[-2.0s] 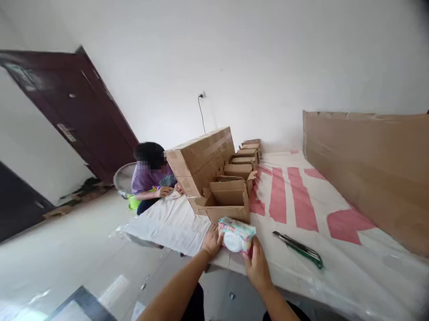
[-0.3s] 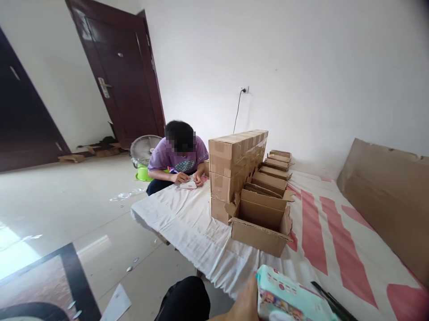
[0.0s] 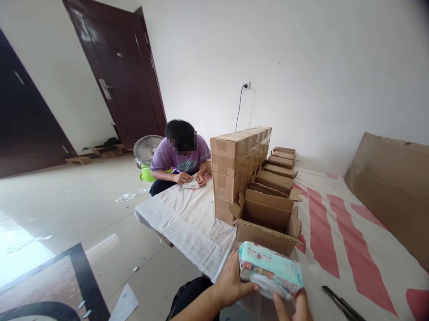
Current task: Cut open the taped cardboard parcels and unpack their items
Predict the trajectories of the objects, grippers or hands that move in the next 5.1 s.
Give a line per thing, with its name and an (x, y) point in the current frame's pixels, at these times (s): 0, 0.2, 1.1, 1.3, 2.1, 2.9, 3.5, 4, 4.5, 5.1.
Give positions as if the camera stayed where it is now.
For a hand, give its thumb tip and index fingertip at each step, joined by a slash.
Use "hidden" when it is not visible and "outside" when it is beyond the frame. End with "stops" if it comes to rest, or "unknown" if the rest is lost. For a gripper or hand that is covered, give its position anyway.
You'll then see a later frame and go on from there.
teal wet wipes pack: (269, 271) (262, 258) (262, 261) (262, 262) (262, 261) (261, 260) (261, 263) (266, 270) (265, 268) (260, 259)
small open cardboard box: (267, 224) (267, 224) (267, 224) (267, 224) (267, 224) (267, 224) (267, 224) (282, 237) (276, 231) (265, 215)
left hand: (259, 289)/(252, 251) (252, 269)/(244, 245) (250, 271)/(244, 244) (250, 271)/(244, 244) (249, 271)/(244, 244) (250, 267)/(246, 246) (226, 227)/(230, 223) (244, 241)/(255, 230) (240, 235)/(250, 226) (243, 258)/(240, 238)

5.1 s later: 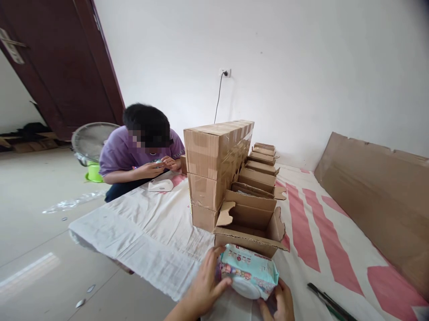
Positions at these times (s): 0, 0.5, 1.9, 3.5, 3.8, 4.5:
teal wet wipes pack: (247, 272) (239, 258) hidden (238, 249) (239, 249) (242, 251)
left hand: (229, 276)/(224, 250) (221, 262)/(222, 244) unknown
right hand: (262, 296)/(268, 281) (257, 302)/(260, 276) outside unknown

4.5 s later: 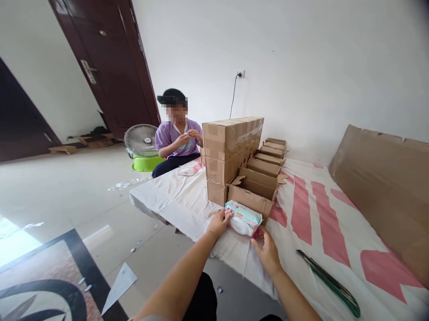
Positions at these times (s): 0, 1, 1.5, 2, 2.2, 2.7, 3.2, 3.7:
right hand: (253, 239)/(257, 227) (258, 188)/(259, 184) (259, 193)/(261, 184) (258, 212)/(263, 196) (257, 234)/(259, 223) (251, 252)/(249, 252) stops

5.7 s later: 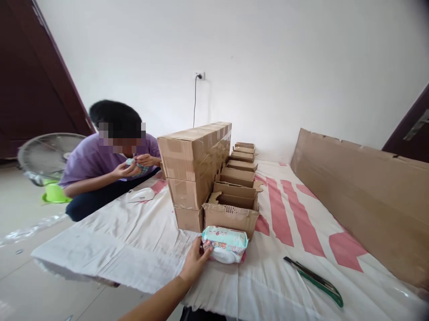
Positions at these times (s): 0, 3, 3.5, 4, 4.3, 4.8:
left hand: (211, 246)/(208, 243) (213, 245)/(210, 242) (200, 240)/(204, 239) (202, 247)/(199, 245) (191, 258)/(189, 254) (164, 227)/(154, 229)

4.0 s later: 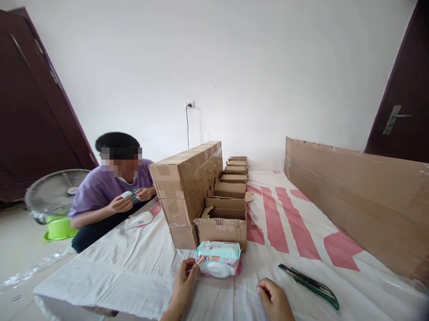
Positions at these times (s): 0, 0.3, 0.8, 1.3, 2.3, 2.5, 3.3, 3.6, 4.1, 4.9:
small round mint-and-white gadget: (127, 194) (127, 194) (127, 194) (155, 248) (228, 276) (229, 282) (221, 282) (222, 280) (220, 284) (217, 287)
left hand: (196, 265)/(195, 263) (186, 277)/(185, 274) (159, 249)/(151, 252) (160, 252)/(159, 246) (246, 291)/(242, 274) (251, 299)/(249, 277) (252, 308)/(249, 286) (249, 305)/(249, 285) (245, 299)/(250, 289) (249, 301)/(250, 299)
right hand: (258, 285)/(258, 296) (259, 285)/(259, 296) (259, 286)/(258, 296) (259, 285)/(259, 296) (256, 295)/(253, 279) (256, 291)/(256, 289) (260, 305)/(254, 289) (260, 303)/(255, 292) (258, 302)/(254, 294) (256, 307)/(251, 297)

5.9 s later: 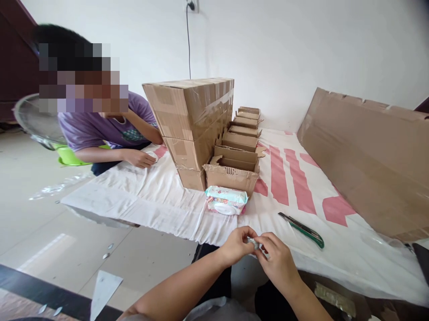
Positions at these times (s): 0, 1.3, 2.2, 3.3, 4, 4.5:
left hand: (255, 250)/(257, 242) (250, 240)/(255, 232) (254, 246)/(258, 238) (258, 250)/(257, 238) (253, 246)/(256, 236) (250, 247)/(253, 234)
right hand: (260, 245)/(253, 241) (256, 243)/(257, 236) (259, 245)/(257, 239) (260, 246)/(256, 242) (257, 247)/(260, 239) (252, 247)/(255, 238)

